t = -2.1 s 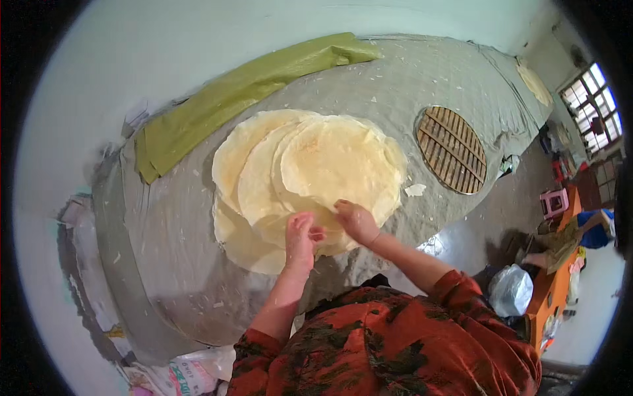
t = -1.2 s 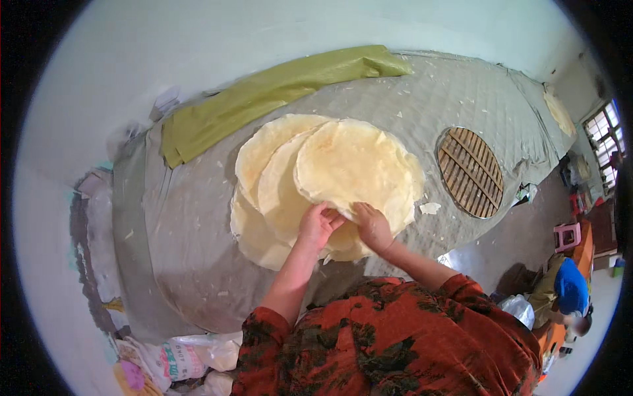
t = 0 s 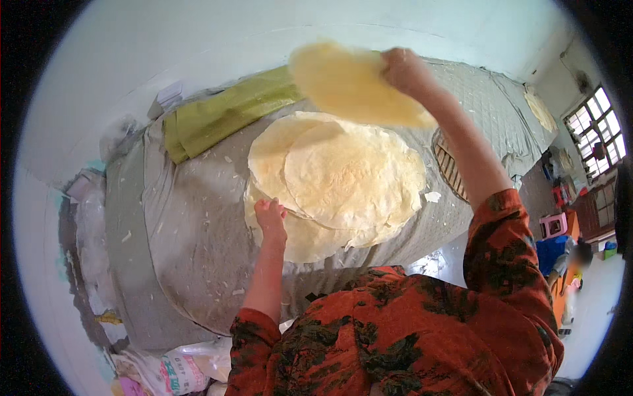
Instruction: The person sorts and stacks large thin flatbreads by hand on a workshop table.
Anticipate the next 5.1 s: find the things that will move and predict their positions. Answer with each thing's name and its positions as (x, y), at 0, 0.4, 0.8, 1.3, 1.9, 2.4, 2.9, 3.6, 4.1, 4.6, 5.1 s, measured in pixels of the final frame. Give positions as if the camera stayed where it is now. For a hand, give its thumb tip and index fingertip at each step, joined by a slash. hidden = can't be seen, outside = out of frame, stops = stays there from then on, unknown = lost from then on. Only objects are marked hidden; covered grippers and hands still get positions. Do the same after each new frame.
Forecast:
stack of thin round flatbreads: (354, 87) (347, 164) (343, 167) (341, 139) (303, 147) (308, 142) (305, 141) (305, 151) (299, 152) (300, 137) (307, 147)
left hand: (276, 199)/(267, 199) (320, 220)/(315, 220) (325, 213)/(327, 212) (295, 194)/(286, 194) (281, 202)/(275, 202) (278, 195)/(265, 191) (309, 218)/(304, 217) (311, 201)/(311, 197) (314, 199)/(313, 194) (309, 203)/(303, 199) (292, 202)/(285, 201)
right hand: (385, 66)/(380, 69) (358, 203)/(356, 202) (348, 211)/(350, 210) (376, 123)/(374, 123) (320, 182)/(321, 181) (333, 167)/(331, 166) (323, 173)/(323, 170) (324, 188)/(324, 187) (314, 195)/(314, 187) (333, 142)/(328, 140) (327, 182)/(321, 181)

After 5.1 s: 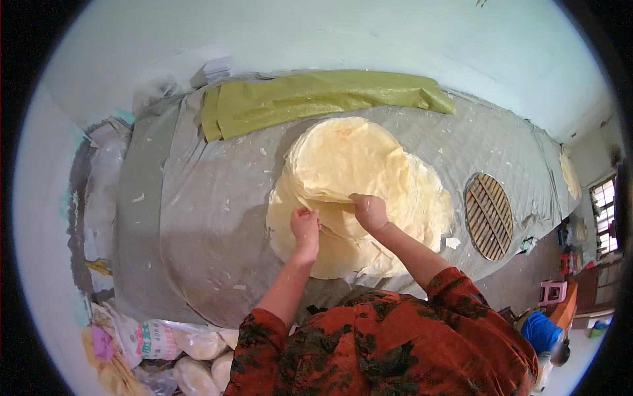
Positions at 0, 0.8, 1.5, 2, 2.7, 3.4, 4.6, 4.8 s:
stack of thin round flatbreads: (346, 160) (345, 153) (340, 158) (342, 158) (342, 158) (358, 167) (356, 144) (371, 86)
left hand: (316, 211)/(309, 208) (330, 217)/(320, 201) (336, 218)/(325, 200) (343, 220)/(329, 199) (333, 213)/(323, 200) (335, 217)/(326, 204) (335, 229)/(337, 232) (340, 239)/(341, 242)
right hand: (357, 202)/(351, 199) (362, 190)/(359, 183) (349, 198)/(346, 194) (345, 199)/(347, 195) (350, 205)/(351, 197) (374, 206)/(368, 203) (383, 131)/(380, 126) (401, 60)/(400, 55)

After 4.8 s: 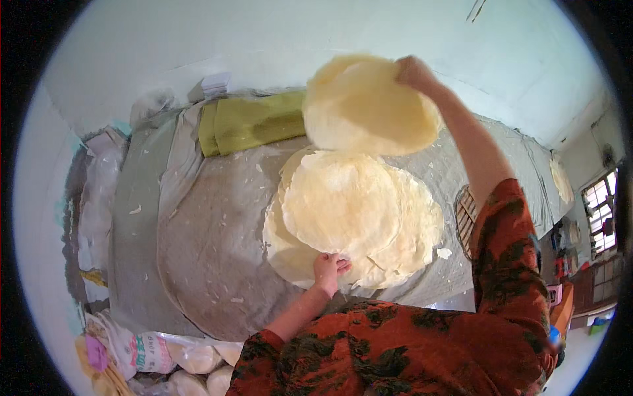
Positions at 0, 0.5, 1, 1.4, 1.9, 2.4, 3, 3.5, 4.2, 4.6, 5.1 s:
stack of thin round flatbreads: (368, 105) (344, 191) (340, 187) (342, 207) (349, 208) (369, 215) (383, 205) (390, 217) (387, 193) (374, 211) (385, 233)
left hand: (336, 253)/(337, 256) (327, 245)/(328, 239) (332, 242)/(333, 239) (329, 249)/(329, 243) (324, 246)/(332, 242) (324, 257)/(321, 243) (315, 237)/(309, 224) (336, 260)/(338, 247) (303, 190)/(311, 188) (292, 235)/(308, 224) (328, 248)/(319, 235)
right hand: (398, 79)/(397, 75) (344, 231)/(342, 231) (360, 206)/(354, 201) (348, 246)/(348, 245) (345, 255)/(345, 252) (414, 234)/(384, 235) (412, 207)/(407, 192) (410, 226)/(408, 222) (430, 201)/(430, 195) (427, 170)/(425, 161) (420, 216)/(416, 211)

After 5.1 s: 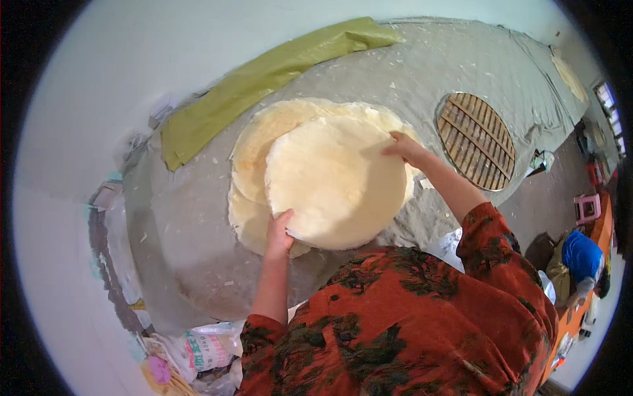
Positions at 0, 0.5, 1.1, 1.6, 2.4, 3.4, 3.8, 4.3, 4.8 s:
stack of thin round flatbreads: (336, 182) (337, 178) (447, 277) outside outside (451, 394) (451, 394) hidden hidden
stack of thin round flatbreads: hidden hidden hidden hidden hidden (295, 150) (295, 150) (294, 154) (280, 131)
left hand: (294, 213)/(287, 202) (286, 215)/(279, 204) (389, 229)/(395, 201) (445, 366)/(455, 358) (443, 361)/(449, 347) (425, 374)/(434, 365) (268, 218)/(268, 213) (250, 186)/(248, 188) (245, 157)/(250, 157)
right hand: (385, 148)/(384, 143) (374, 164)/(387, 146) (449, 295)/(467, 294) outside outside outside (424, 315)/(431, 307) (367, 241)/(366, 229) (285, 177)/(279, 160)

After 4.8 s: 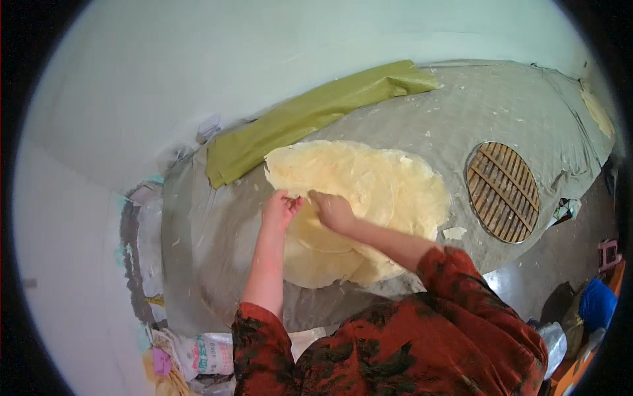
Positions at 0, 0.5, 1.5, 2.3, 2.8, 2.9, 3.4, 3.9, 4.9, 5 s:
stack of thin round flatbreads: (318, 170) (327, 172) (345, 123) (312, 61) (338, 173) (338, 182) (338, 105) (385, 185) (382, 132) (383, 169)
left hand: (284, 190)/(288, 190) (313, 236)/(312, 237) (309, 252)/(308, 250) (310, 220)/(306, 222) (309, 218)/(312, 215) (305, 210)/(313, 207) (346, 237)/(345, 235) (366, 246)/(364, 246) (359, 228)/(355, 226) (361, 230)/(359, 227)
right hand: (318, 214)/(315, 197) (342, 218)/(339, 217) (346, 113)/(349, 111) (348, 61)/(347, 58) (347, 210)/(347, 206) (336, 225)/(336, 216) (363, 112)/(364, 108) (395, 225)/(397, 224) (400, 179)/(403, 182) (390, 213)/(393, 215)

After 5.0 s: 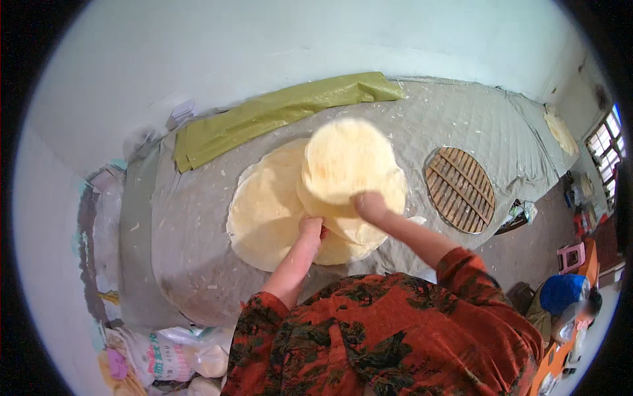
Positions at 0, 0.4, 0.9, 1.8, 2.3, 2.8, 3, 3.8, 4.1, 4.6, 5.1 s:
stack of thin round flatbreads: (349, 163) (348, 183) (348, 170) (269, 200) (271, 189) (275, 166) (281, 186) (253, 141) (296, 183) (308, 195) (304, 217)
left hand: (326, 219)/(323, 218) (323, 214)/(330, 212) (289, 226)/(280, 224) (271, 259)/(277, 258) (257, 239)/(262, 236) (276, 245)/(277, 245) (273, 242)/(276, 240) (248, 228)/(263, 229) (252, 226)/(281, 221) (288, 223)/(280, 210) (258, 242)/(267, 235)
right hand: (355, 201)/(358, 204) (350, 223)/(351, 224) (360, 155)/(361, 154) (282, 231)/(284, 231) (288, 188)/(292, 187) (294, 202)/(290, 202) (293, 220)/(293, 219) (283, 124)/(284, 127) (333, 217)/(325, 212) (358, 246)/(354, 254) (350, 200)/(343, 203)

